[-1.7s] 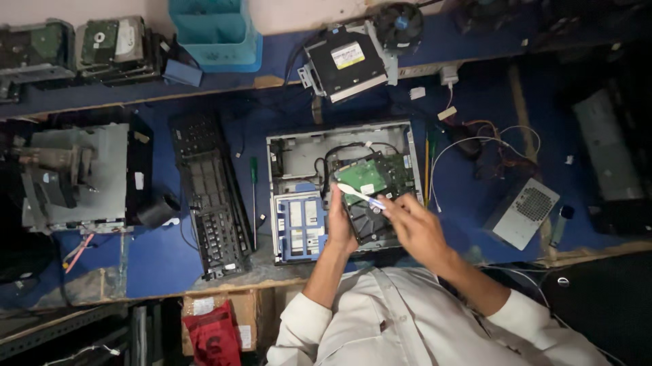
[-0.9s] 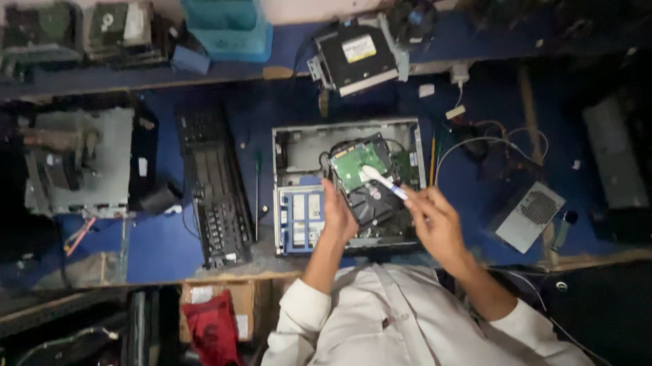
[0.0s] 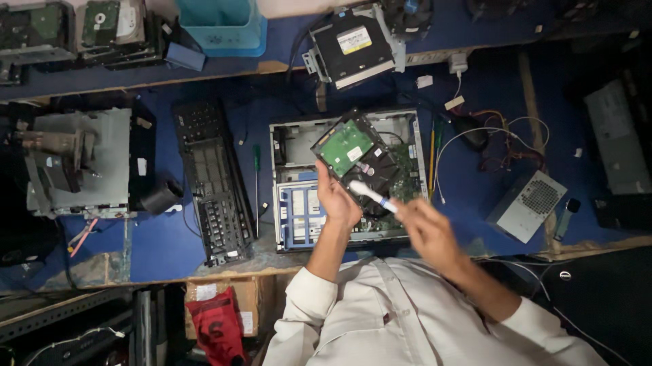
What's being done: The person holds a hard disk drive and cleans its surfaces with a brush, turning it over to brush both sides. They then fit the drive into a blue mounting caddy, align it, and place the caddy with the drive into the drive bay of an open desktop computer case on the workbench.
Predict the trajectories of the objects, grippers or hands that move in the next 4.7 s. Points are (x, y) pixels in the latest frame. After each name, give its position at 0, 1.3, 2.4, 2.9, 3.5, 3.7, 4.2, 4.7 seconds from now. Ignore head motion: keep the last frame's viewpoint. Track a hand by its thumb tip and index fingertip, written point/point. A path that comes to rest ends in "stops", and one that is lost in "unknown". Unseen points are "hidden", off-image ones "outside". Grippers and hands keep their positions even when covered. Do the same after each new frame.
hard disk drive: (359, 163) (355, 170) (361, 191) (372, 201) (362, 203) (360, 200) (352, 198) (348, 196)
white and blue toothbrush: (380, 199) (382, 184) (428, 170) (419, 166) (404, 182) (401, 174) (406, 186) (398, 192)
left hand: (317, 162)/(345, 143) (314, 174)/(337, 151) (322, 190)/(348, 173) (367, 238)/(372, 174) (341, 206)/(361, 170) (324, 213)/(359, 175) (305, 206)/(351, 161) (291, 183)/(346, 150)
right hand: (407, 213)/(396, 206) (404, 195)/(396, 190) (443, 181)/(440, 169) (435, 178)/(430, 167) (425, 191)/(422, 179) (423, 187)/(419, 173) (422, 199)/(417, 186) (419, 209)/(414, 197)

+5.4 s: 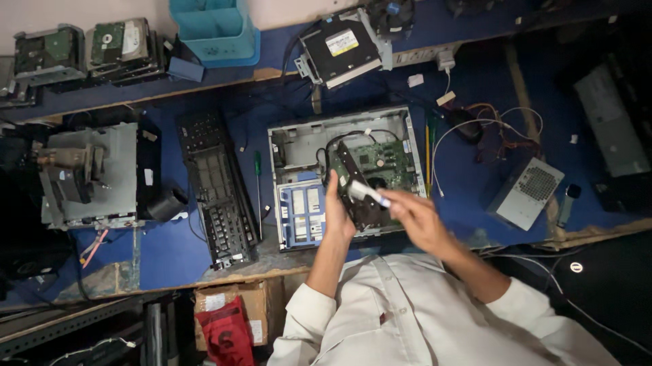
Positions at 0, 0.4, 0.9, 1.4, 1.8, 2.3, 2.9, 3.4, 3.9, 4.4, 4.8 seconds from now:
hard disk drive: (354, 187) (359, 201) (358, 204) (370, 207) (370, 201) (362, 204) (352, 200) (341, 201) (342, 205) (340, 209) (337, 205)
white and blue toothbrush: (376, 196) (381, 172) (390, 169) (389, 166) (393, 239) (389, 223) (391, 183) (380, 188) (360, 180) (353, 188) (351, 198)
left hand: (333, 171)/(358, 171) (342, 176)/(359, 176) (340, 175)/(359, 177) (349, 176)/(368, 177) (354, 175)/(373, 180) (346, 176)/(367, 185) (340, 173)/(357, 181) (342, 177)/(363, 182) (348, 182)/(360, 180) (345, 184)/(347, 178) (333, 179)/(339, 172)
right hand: (391, 205)/(382, 188) (411, 185)/(391, 169) (431, 180)/(405, 165) (431, 180)/(405, 165) (428, 236)/(398, 232) (424, 222)/(397, 215) (426, 193)/(404, 178) (405, 196)/(390, 186) (378, 197)/(368, 181) (371, 210)/(363, 192) (368, 215)/(359, 198)

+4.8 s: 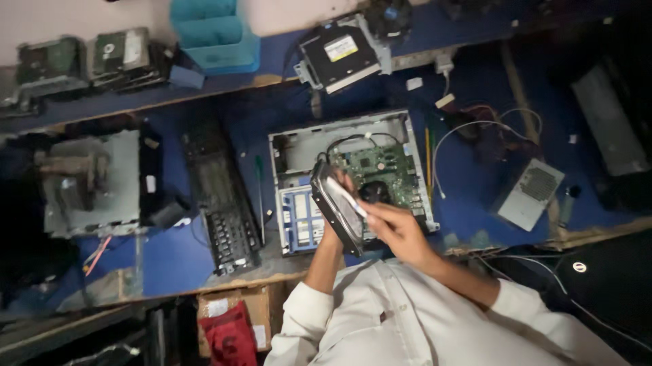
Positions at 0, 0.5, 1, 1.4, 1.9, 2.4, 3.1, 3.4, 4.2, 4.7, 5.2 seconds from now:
hard disk drive: (338, 208) (328, 196) (331, 190) (359, 171) (339, 158) (337, 160) (334, 158) (332, 170) (355, 199) (356, 187) (356, 181)
white and blue toothbrush: (352, 201) (347, 205) (362, 197) (388, 187) (394, 158) (391, 168) (412, 163) (379, 224) (388, 217) (381, 184) (372, 206)
left hand: (333, 183)/(339, 176) (324, 172)/(333, 172) (325, 167)/(330, 166) (318, 161)/(345, 143) (324, 162)/(336, 151) (323, 165)/(332, 153) (308, 167)/(318, 148) (316, 161)/(340, 164) (338, 166)/(363, 185) (330, 157)/(368, 161) (322, 159)/(351, 136)
right hand: (369, 218)/(360, 201) (366, 218)/(356, 201) (366, 217)/(364, 195) (376, 191)/(378, 189) (404, 175)/(400, 159) (422, 182)/(406, 170) (425, 182)/(415, 164) (414, 226)/(391, 220) (428, 218)/(397, 210) (403, 197)/(386, 179) (394, 222)/(379, 203)

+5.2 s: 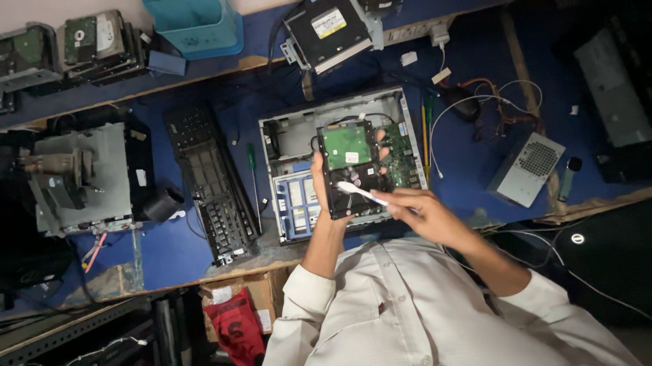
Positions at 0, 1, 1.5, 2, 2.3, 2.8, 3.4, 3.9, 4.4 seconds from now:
hard disk drive: (350, 170) (355, 177) (354, 178) (357, 178) (355, 175) (350, 172) (341, 167) (355, 173) (327, 159)
white and blue toothbrush: (368, 194) (384, 175) (372, 170) (388, 151) (380, 158) (378, 162) (377, 180) (375, 167) (370, 194)
left hand: (314, 149)/(343, 123) (322, 172)/(362, 141) (327, 179)/(366, 142) (326, 185)/(363, 157) (323, 181)/(356, 150) (315, 174)/(354, 136) (336, 153)/(317, 125) (351, 161)/(324, 123) (311, 143)/(294, 128)
right hand: (391, 210)/(375, 191) (395, 194)/(388, 176) (385, 195)/(380, 170) (399, 179)/(391, 156) (392, 180)/(387, 154) (391, 181)/(386, 157) (392, 200)/(384, 177) (390, 190)/(380, 167) (387, 210)/(374, 187)

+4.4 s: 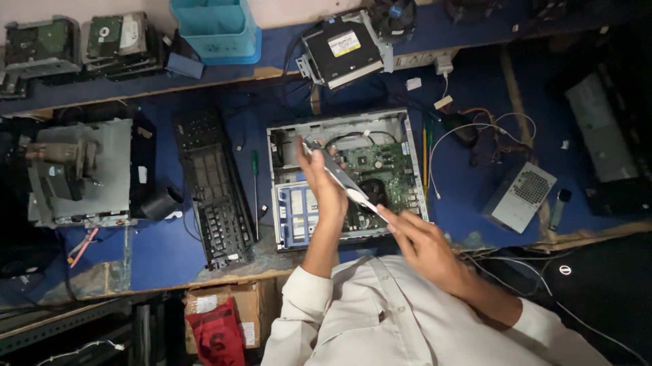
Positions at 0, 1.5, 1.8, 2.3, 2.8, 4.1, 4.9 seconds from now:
hard disk drive: (332, 172) (377, 211) (399, 213) (479, 194) (350, 198) (525, 195) (470, 191)
white and blue toothbrush: (374, 207) (405, 193) (422, 188) (499, 190) (365, 190) (562, 209) (493, 194)
blue drive caddy: (298, 215) (298, 215) (298, 215) (298, 215) (298, 215) (466, 181) (453, 177)
left hand: (319, 155)/(302, 140) (370, 187)/(355, 170) (394, 189)/(384, 171) (371, 202)/(377, 194) (343, 214)/(343, 203) (450, 178)/(447, 163) (442, 167)/(436, 173)
right hand: (389, 225)/(378, 201) (383, 227)/(387, 196) (395, 222)/(404, 197) (457, 209)/(487, 201) (355, 225)/(370, 178) (505, 214)/(538, 206) (452, 199)/(482, 208)

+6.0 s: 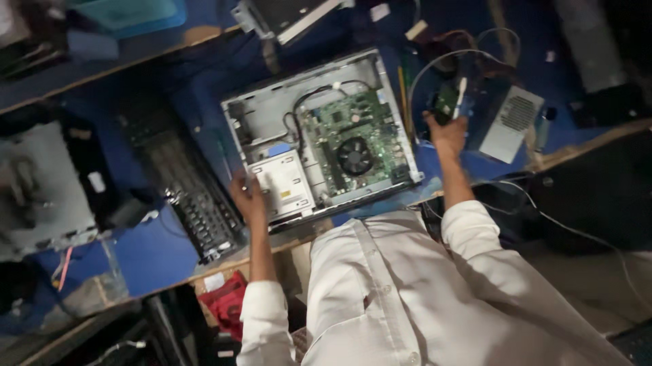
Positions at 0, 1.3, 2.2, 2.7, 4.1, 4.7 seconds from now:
white and blue toothbrush: (459, 100) (252, 124) (271, 111) hidden (258, 109) (252, 108)
left hand: (252, 169)/(238, 162) (228, 114)/(233, 116) (229, 112)/(234, 111) (227, 108)/(229, 106) stops
right hand: (420, 108)/(458, 115) (275, 131)/(247, 117) (276, 116)/(268, 118) (259, 114)/(263, 116) (256, 106)/(254, 110) (256, 109)/(257, 113)

